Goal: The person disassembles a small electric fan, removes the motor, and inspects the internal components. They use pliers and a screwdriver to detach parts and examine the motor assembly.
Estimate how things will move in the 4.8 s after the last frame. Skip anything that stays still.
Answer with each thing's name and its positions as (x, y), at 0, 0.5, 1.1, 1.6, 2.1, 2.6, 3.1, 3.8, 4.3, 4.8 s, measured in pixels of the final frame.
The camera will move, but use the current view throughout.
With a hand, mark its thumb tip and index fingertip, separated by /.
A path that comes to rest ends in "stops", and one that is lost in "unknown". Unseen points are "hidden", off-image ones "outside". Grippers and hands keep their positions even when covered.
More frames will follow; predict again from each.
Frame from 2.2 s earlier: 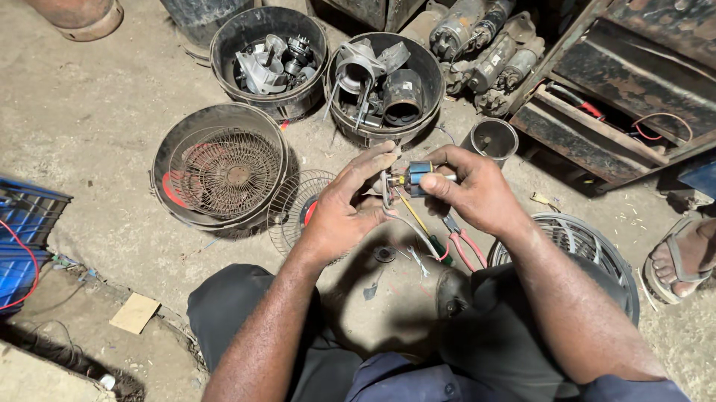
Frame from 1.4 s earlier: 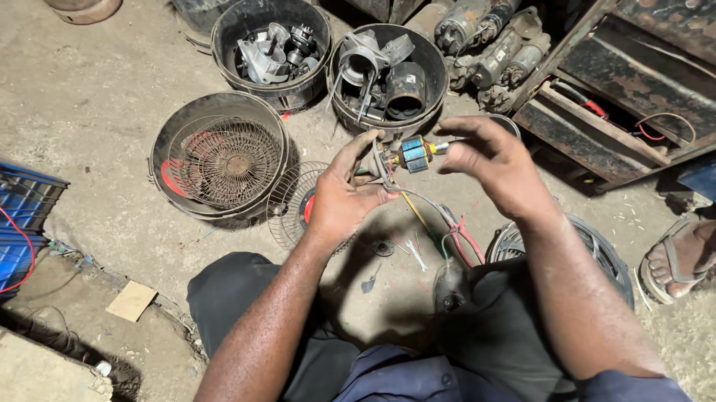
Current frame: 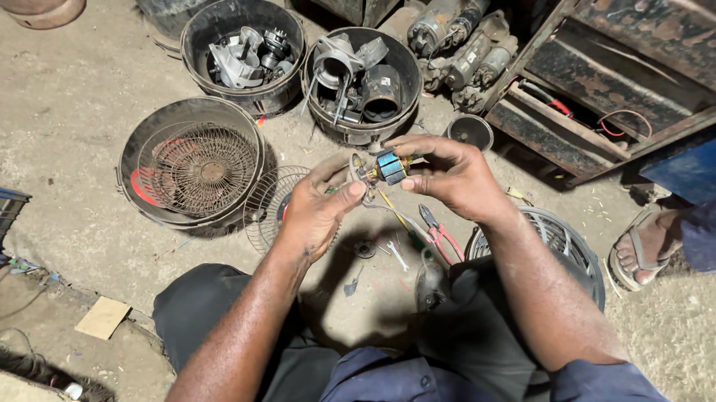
fan motor armature with end cap and wires: (381, 171) (393, 173) (393, 167) (390, 160) (395, 162) (384, 173) (371, 180) (331, 181) stops
left hand: (359, 185)/(352, 154) (378, 198)/(365, 157) (378, 191)/(366, 151) (389, 185)/(359, 143) (389, 191)/(361, 145) (377, 211)/(359, 148) (376, 211)/(361, 153) (349, 204)/(335, 159) (345, 195)/(335, 160) (354, 200)/(341, 160)
right hand: (404, 187)/(397, 155) (422, 141)/(417, 159) (421, 154)/(410, 142) (417, 174)/(409, 134) (437, 146)/(411, 132) (407, 186)/(405, 138) (382, 200)/(382, 159) (365, 199)/(345, 172) (356, 204)/(349, 178) (357, 206)/(355, 183)

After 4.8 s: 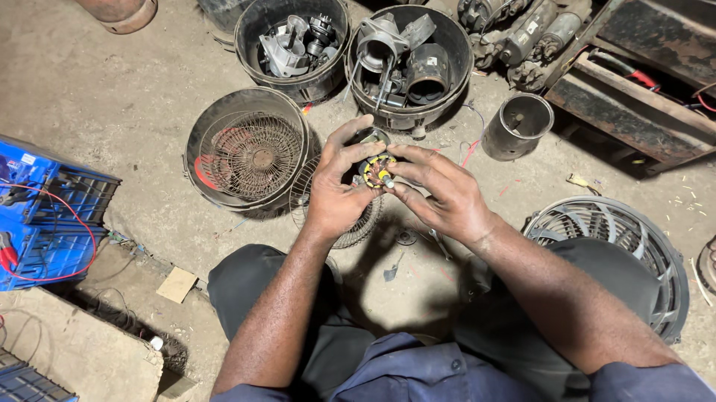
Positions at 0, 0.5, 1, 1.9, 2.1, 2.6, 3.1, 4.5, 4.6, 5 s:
fan motor armature with end cap and wires: (376, 168) (372, 160) (357, 151) (399, 137) (407, 139) (403, 146) (416, 154) (402, 155) (403, 156) (411, 156)
left hand: (394, 185)/(380, 145) (389, 179)/(371, 138) (381, 169)/(343, 135) (395, 168)/(390, 104) (402, 166)/(408, 110) (416, 177)/(394, 122) (406, 165)/(403, 140) (432, 176)/(393, 129) (426, 171)/(402, 133) (411, 175)/(405, 132)
right hand: (396, 191)/(394, 168) (394, 183)/(396, 165) (372, 204)/(374, 164) (425, 124)/(400, 116) (432, 111)/(408, 110) (432, 133)/(402, 130) (441, 131)/(409, 142) (428, 145)/(404, 140) (430, 147)/(405, 141) (438, 146)/(413, 141)

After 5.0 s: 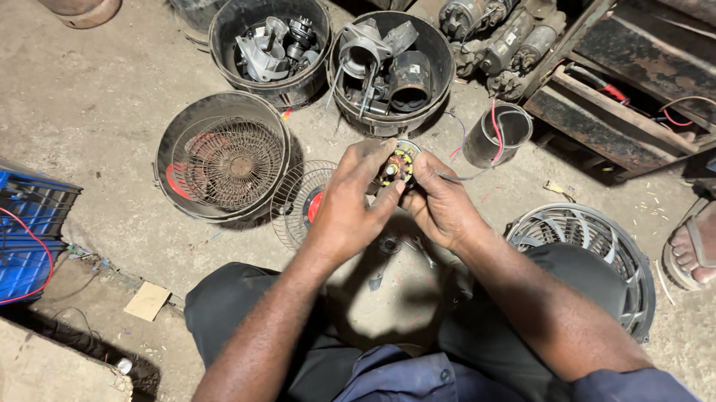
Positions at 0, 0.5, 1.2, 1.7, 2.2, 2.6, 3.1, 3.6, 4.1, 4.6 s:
fan motor armature with end cap and wires: (397, 166) (402, 169) (399, 168) (402, 172) (413, 173) (430, 170) (437, 173) (435, 173) (409, 162) (407, 155)
left hand: (398, 187)/(391, 143) (404, 194)/(393, 149) (413, 189)/(391, 150) (388, 167)/(386, 158) (401, 177)/(402, 156) (420, 191)/(418, 152) (430, 201)/(429, 156) (428, 199)/(426, 155) (401, 180)/(400, 139) (405, 179)/(392, 134)
right hand: (424, 157)/(398, 151) (432, 152)/(404, 149) (424, 159)/(404, 151) (427, 160)/(404, 150) (443, 158)/(410, 157) (458, 145)/(411, 154) (461, 141)/(420, 155) (458, 141)/(419, 153) (436, 150)/(409, 152) (426, 162)/(423, 140)

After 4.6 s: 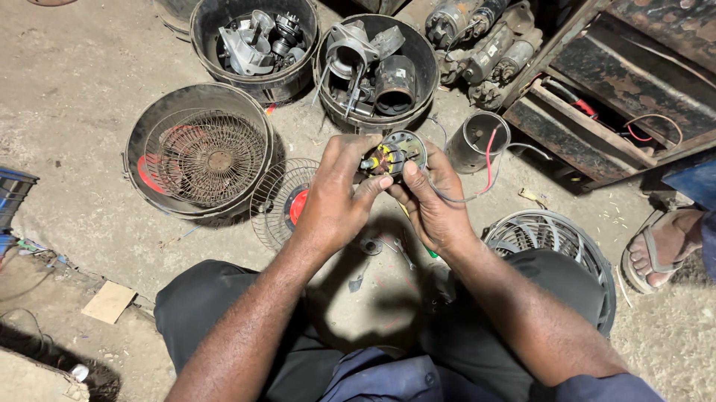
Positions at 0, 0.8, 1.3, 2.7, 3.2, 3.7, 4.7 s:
fan motor armature with end cap and wires: (393, 157) (406, 161) (386, 157) (387, 174) (384, 188) stops
left hand: (390, 181)/(378, 135) (413, 188)/(395, 143) (384, 182)/(368, 135) (380, 184)/(371, 149) (382, 159)/(376, 164) (365, 205)/(372, 149) (378, 209)/(377, 150)
right hand: (410, 165)/(408, 143) (426, 168)/(408, 144) (398, 183)/(412, 130) (389, 220)/(405, 153) (387, 221)/(408, 166) (383, 216)/(408, 163) (388, 219)/(413, 169)

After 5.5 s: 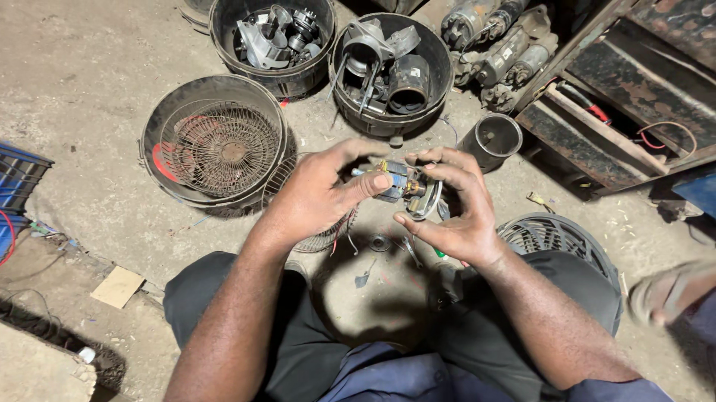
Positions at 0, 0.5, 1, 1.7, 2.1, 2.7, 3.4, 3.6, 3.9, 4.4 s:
fan motor armature with end cap and wires: (401, 184) (404, 183) (419, 179) (408, 173) (393, 161) (391, 172) (382, 211) (362, 245) (356, 275) (361, 271)
left hand: (386, 187)/(382, 154) (392, 191)/(384, 148) (404, 210)/(411, 138) (409, 202)/(409, 145) (394, 182)/(380, 125) (387, 196)/(387, 150) (385, 221)/(379, 202) (365, 249)/(354, 249) (363, 281)/(355, 275) (368, 277)/(362, 264)
right hand: (399, 217)/(428, 168) (400, 216)/(429, 168) (411, 213)/(447, 143) (407, 210)/(435, 137) (398, 202)/(422, 133) (388, 210)/(413, 141) (458, 191)/(471, 144) (479, 224)/(490, 166) (475, 251)/(487, 184) (459, 268)/(461, 205)

